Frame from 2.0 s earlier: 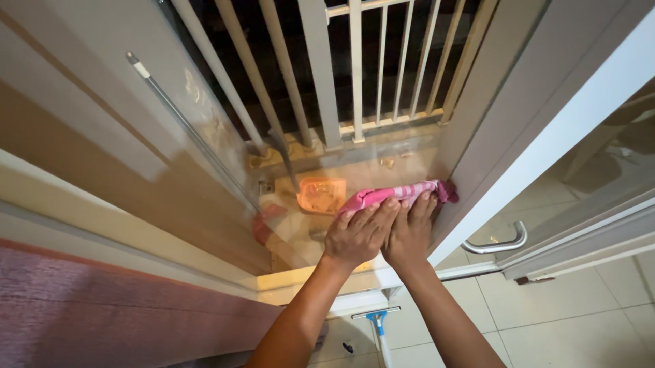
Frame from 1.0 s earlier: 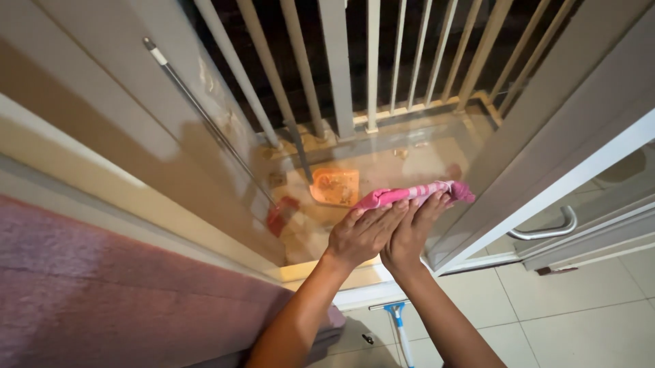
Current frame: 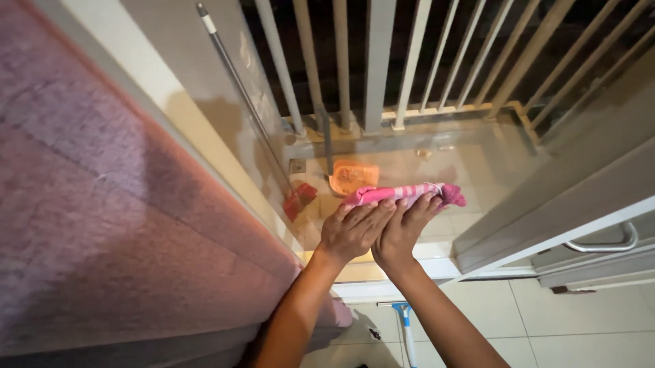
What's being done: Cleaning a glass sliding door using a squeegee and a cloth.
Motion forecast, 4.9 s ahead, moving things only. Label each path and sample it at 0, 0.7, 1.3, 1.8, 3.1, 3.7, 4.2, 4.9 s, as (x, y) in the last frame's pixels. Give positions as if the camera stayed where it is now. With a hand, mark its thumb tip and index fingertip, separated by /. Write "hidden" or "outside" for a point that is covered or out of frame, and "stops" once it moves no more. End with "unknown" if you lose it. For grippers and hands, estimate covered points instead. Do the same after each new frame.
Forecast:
pink checked cloth: (403, 194) (354, 195) (320, 197) (321, 197) (408, 184) (437, 189) (464, 187) (480, 202)
left hand: (382, 218)/(392, 199) (337, 220)/(342, 202) (303, 230)/(297, 213) (302, 235)/(290, 214) (421, 215)/(406, 195) (450, 221)/(439, 200) (477, 219)/(466, 198) (474, 235)/(486, 211)
right hand: (384, 213)/(407, 197) (342, 216)/(350, 196) (318, 225)/(305, 208) (330, 229)/(308, 215) (424, 210)/(410, 191) (448, 217)/(440, 197) (469, 214)/(465, 194) (464, 228)/(479, 204)

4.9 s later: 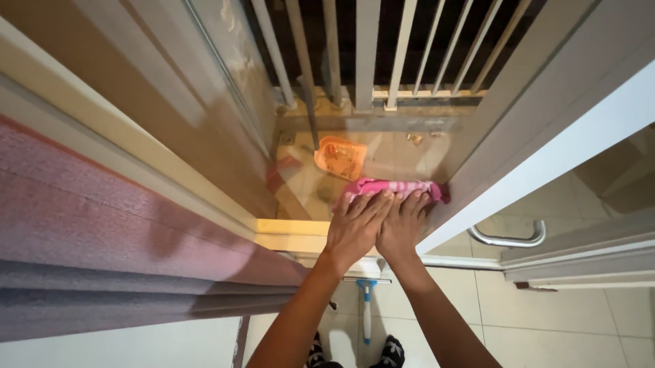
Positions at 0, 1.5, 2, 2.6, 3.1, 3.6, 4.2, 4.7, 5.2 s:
pink checked cloth: (395, 189) (397, 203) (398, 204) (399, 209) (394, 214) (393, 217) (390, 219) (386, 222) (379, 222)
left hand: (377, 219)/(390, 198) (383, 226)/(400, 209) (384, 223)/(407, 207) (382, 223)/(408, 213) (378, 230)/(402, 218) (378, 230)/(401, 217) (377, 236)/(397, 223) (375, 247)/(388, 232) (369, 222)/(375, 220)
right hand: (383, 214)/(401, 192) (386, 221)/(415, 199) (388, 222)/(420, 202) (385, 228)/(420, 207) (383, 236)/(413, 210) (382, 239)/(413, 214) (384, 243)/(408, 216) (392, 241)/(411, 224) (408, 225)/(403, 220)

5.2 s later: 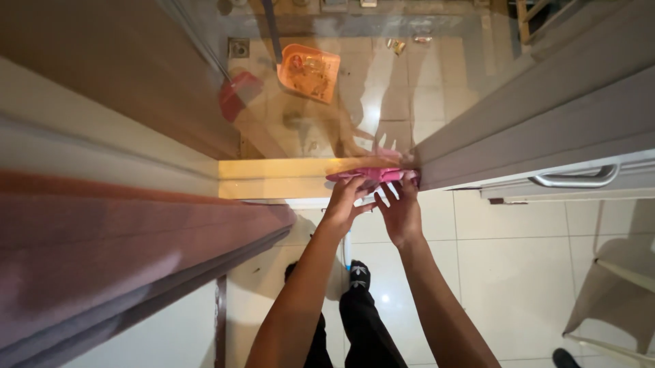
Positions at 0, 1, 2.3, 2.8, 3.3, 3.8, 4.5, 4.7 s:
pink checked cloth: (374, 175) (355, 178) (285, 169) (276, 170) (270, 169) (264, 169) (242, 158) (230, 172)
left hand: (362, 176)/(369, 173) (342, 175)/(345, 169) (270, 167)/(274, 167) (258, 168)/(266, 163) (256, 176)/(260, 161) (246, 183)/(244, 166) (208, 178)/(217, 158) (203, 216)/(188, 160)
right hand: (409, 178)/(401, 171) (375, 178)/(382, 170) (298, 167)/(307, 160) (289, 169)/(297, 161) (286, 166)/(288, 164) (280, 166)/(281, 166) (276, 157)/(262, 141) (281, 168)/(267, 151)

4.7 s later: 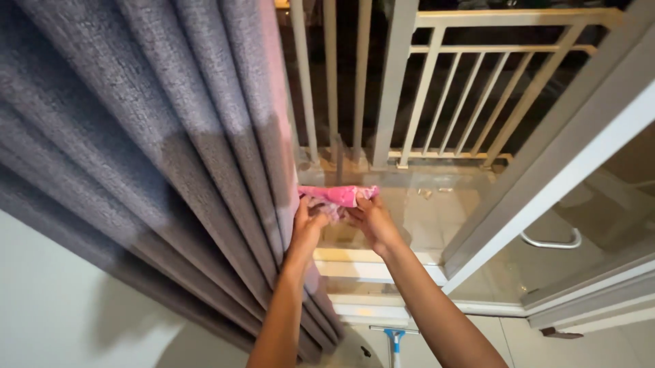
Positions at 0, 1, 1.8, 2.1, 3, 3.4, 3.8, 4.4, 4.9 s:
pink checked cloth: (338, 197) (507, 231) (652, 277) outside outside outside outside outside outside
left hand: (326, 215)/(321, 194) (480, 246)/(448, 217) (611, 278)/(604, 252) (630, 253)/(620, 239) outside outside outside outside outside
right hand: (359, 194)/(351, 191) (550, 235)/(539, 215) outside outside outside outside outside outside outside

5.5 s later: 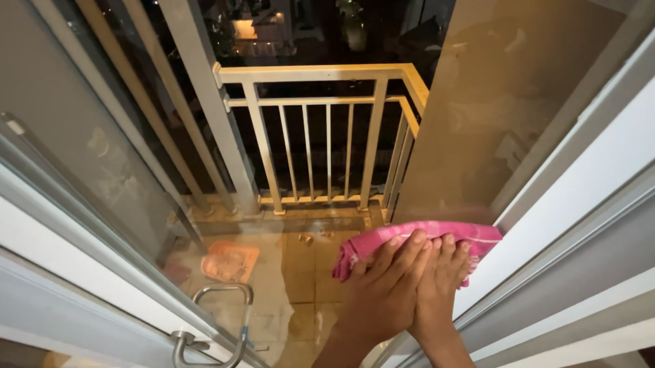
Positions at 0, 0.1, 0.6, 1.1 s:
pink checked cloth: (418, 239) (418, 239) (412, 232) (383, 223)
left hand: (415, 276)/(425, 245) (416, 275)/(427, 244) (407, 271)/(413, 235) (363, 265)/(376, 224)
right hand: (408, 276)/(438, 244) (409, 276)/(441, 243) (397, 262)/(433, 231) (358, 244)/(405, 219)

